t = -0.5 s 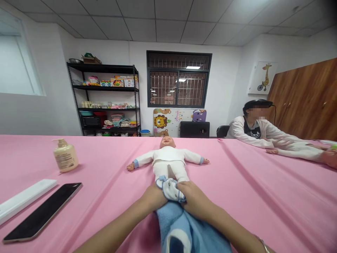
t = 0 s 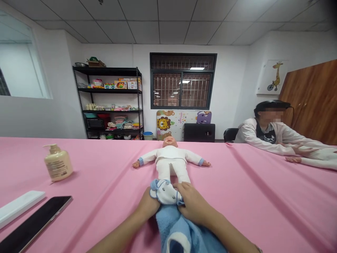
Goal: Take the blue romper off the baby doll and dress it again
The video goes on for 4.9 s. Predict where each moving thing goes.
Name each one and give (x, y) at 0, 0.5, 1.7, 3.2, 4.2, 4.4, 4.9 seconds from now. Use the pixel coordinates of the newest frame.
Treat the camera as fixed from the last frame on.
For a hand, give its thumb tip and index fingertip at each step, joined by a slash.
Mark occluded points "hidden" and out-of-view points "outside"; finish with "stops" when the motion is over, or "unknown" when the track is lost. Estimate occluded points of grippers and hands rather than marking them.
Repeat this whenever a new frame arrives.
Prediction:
blue fleece romper: (179, 221) (181, 217) (182, 207) (180, 220) (181, 221) (181, 219) (179, 223)
left hand: (167, 191)/(169, 188) (173, 188)/(172, 179) (167, 175)/(169, 175) (168, 178)/(167, 176) unknown
right hand: (182, 205)/(171, 189) (184, 202)/(173, 185) (187, 183)/(175, 182) (181, 196)/(174, 186) (182, 187)/(177, 181) (182, 189)/(177, 187) (178, 200)/(172, 183)

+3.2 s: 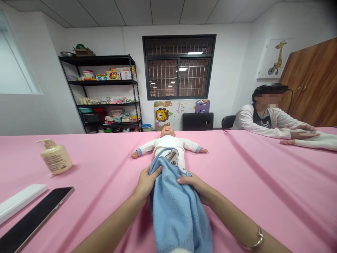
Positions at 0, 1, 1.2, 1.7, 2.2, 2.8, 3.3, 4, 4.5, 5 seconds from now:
blue fleece romper: (176, 202) (177, 203) (178, 201) (175, 205) (178, 206) (179, 199) (179, 198) (174, 201) (174, 193) (174, 186)
right hand: (177, 181)/(170, 172) (179, 173)/(173, 168) (178, 174)/(174, 173) (174, 185)/(169, 170) (177, 177)/(175, 176) (177, 167)/(172, 163) (177, 175)/(175, 166) (174, 185)/(171, 167) unknown

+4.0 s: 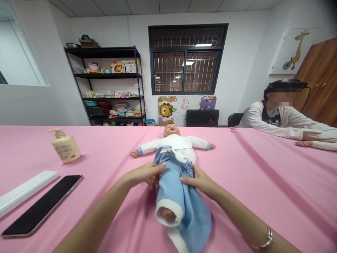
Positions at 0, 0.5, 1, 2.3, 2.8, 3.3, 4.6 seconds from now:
blue fleece romper: (180, 193) (180, 185) (180, 179) (184, 188) (183, 193) (187, 202) (176, 180)

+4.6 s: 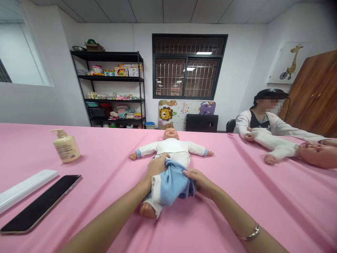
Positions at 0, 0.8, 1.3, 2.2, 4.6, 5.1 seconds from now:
blue fleece romper: (173, 183) (174, 191) (173, 189) (173, 182) (173, 173) (170, 172)
left hand: (168, 166)/(171, 158) (172, 170)/(176, 174) (179, 177)/(182, 161) (175, 163)/(172, 162) (200, 188)/(193, 180) (192, 183)/(191, 177)
right hand: (184, 173)/(181, 177) (184, 172)/(180, 170) (185, 174)/(181, 161) (184, 173)/(177, 169) (179, 174)/(179, 167) unknown

